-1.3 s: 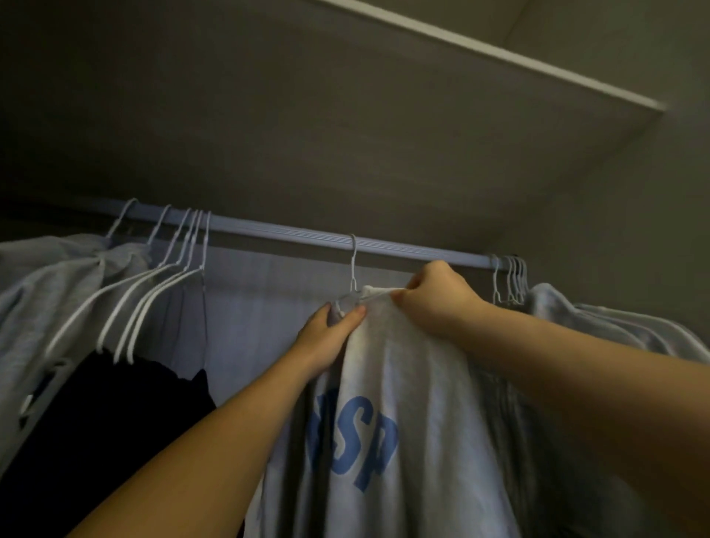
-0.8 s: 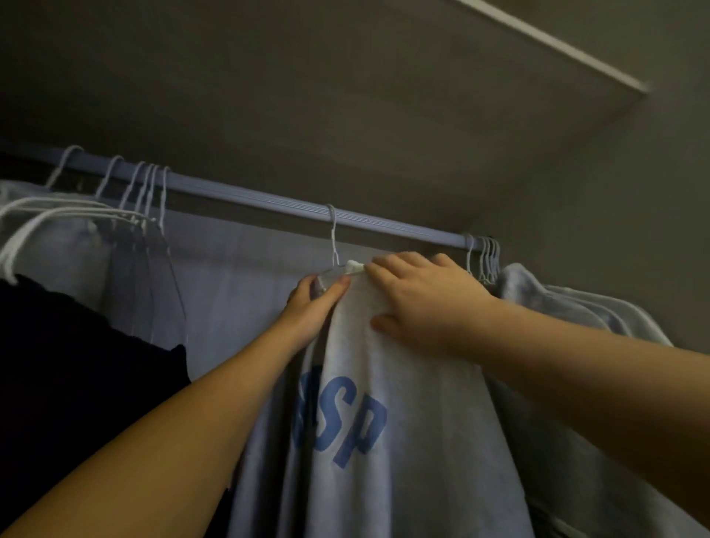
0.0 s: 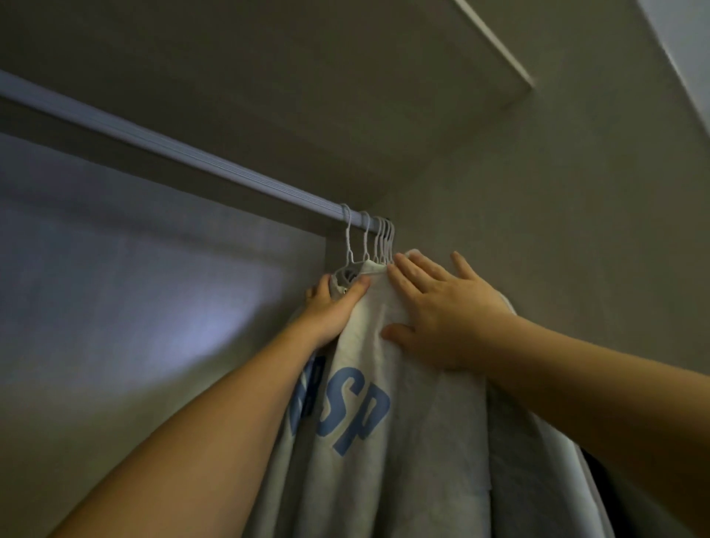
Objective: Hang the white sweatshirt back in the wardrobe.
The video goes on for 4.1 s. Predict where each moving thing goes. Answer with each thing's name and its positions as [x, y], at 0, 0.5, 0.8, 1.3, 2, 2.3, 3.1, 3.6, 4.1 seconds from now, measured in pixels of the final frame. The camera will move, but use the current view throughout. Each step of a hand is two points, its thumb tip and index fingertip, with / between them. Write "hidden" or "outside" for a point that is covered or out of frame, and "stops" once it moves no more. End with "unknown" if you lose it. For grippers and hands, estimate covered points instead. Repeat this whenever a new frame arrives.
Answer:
white sweatshirt with blue letters: [372, 410] [360, 426] [324, 310] stops
left hand: [369, 270]/[334, 272] [372, 293]/[330, 279] [230, 282]/[223, 247] outside outside [21, 173]/[20, 174] outside outside outside
right hand: [379, 322]/[386, 256] [378, 320]/[387, 260] [260, 282]/[277, 222] outside [26, 196]/[44, 189] [64, 110]/[52, 149] [24, 175]/[0, 154] outside [13, 30]/[55, 74]

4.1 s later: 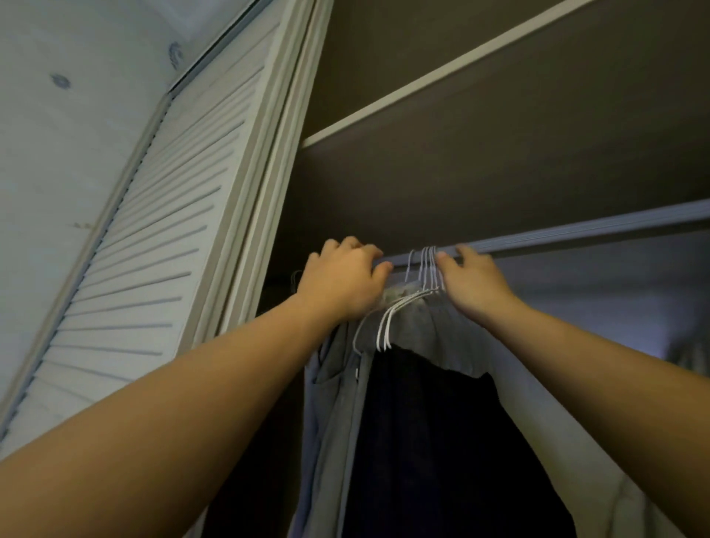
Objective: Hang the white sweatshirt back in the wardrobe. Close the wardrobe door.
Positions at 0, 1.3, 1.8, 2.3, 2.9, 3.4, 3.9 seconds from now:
black garments on white hangers: [444, 455] [496, 487] [496, 487] [496, 487] hidden hidden hidden
white louvered sliding wardrobe door: [177, 244] [128, 327] [134, 356] [169, 371] [261, 392] [398, 431] [503, 466]
left hand: [390, 260]/[380, 249] [86, 410]/[91, 362] [110, 420]/[97, 367] [149, 461]/[143, 382] outside/[258, 423] outside/[510, 506] unknown
right hand: [438, 248]/[453, 247] [60, 475]/[105, 391] [73, 488]/[121, 387] outside/[194, 406] outside/[409, 472] unknown

